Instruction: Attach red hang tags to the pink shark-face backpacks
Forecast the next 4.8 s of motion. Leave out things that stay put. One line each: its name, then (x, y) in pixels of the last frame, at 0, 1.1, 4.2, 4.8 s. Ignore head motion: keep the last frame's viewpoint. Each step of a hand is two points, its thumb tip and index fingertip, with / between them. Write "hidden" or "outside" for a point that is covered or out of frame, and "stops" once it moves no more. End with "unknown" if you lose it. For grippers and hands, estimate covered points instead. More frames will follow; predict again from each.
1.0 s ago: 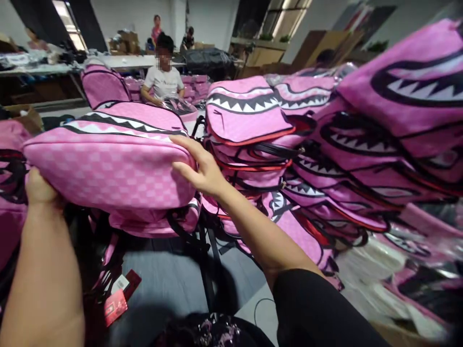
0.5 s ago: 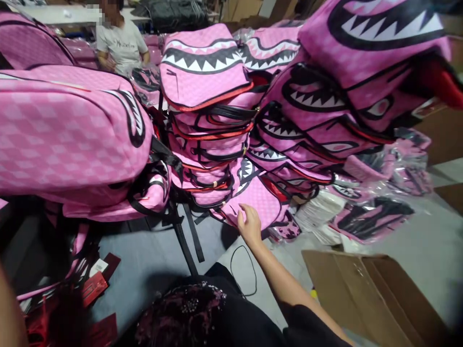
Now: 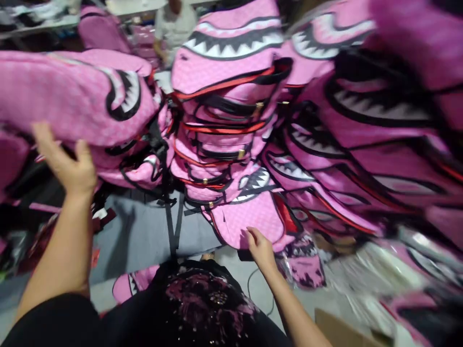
bunch of red hang tags: (54, 236) (54, 236) (38, 252) (120, 230)

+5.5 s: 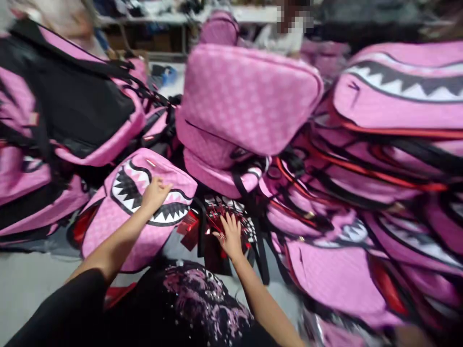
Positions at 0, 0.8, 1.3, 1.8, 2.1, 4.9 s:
pink checkered shark-face backpack: (141, 207) (164, 213) stops
bunch of red hang tags: (221, 229) (230, 227) (234, 223) (233, 237) stops
red hang tag with white label: hidden hidden hidden (258, 213) (294, 241) (316, 336)
pink shark-face backpack with red trim: (344, 272) (344, 272) (344, 272) (352, 278) (359, 269) (348, 275)
left hand: (173, 188)/(165, 183) (229, 236)/(226, 239) (228, 222)/(224, 224) (257, 214)/(255, 216) (290, 228)/(286, 229) (323, 328)/(328, 318)
right hand: (216, 233)/(221, 219) (231, 241)/(230, 235) (245, 240)/(244, 235) (320, 296)/(319, 303) (381, 310)/(374, 314) (340, 309)/(334, 317)

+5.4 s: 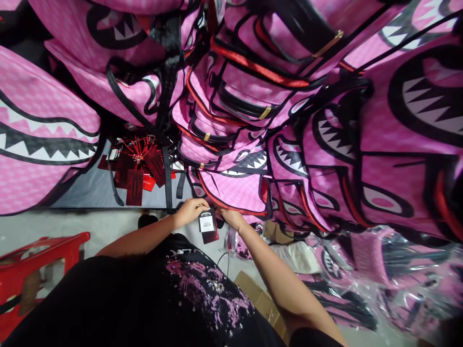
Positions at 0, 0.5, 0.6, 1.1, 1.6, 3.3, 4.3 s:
left hand: (207, 209)/(209, 210) (213, 206)/(213, 208) (210, 209)/(209, 211) (209, 211)/(209, 213) (207, 213)/(208, 215) (211, 219)/(209, 216) (207, 215)/(206, 217)

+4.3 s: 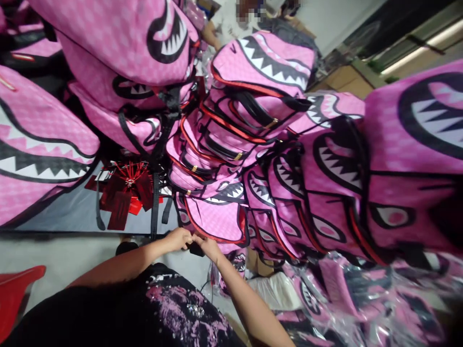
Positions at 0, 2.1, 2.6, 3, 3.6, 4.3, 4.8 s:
pink shark-face backpack with red trim: (217, 214) hidden hidden (214, 226) stops

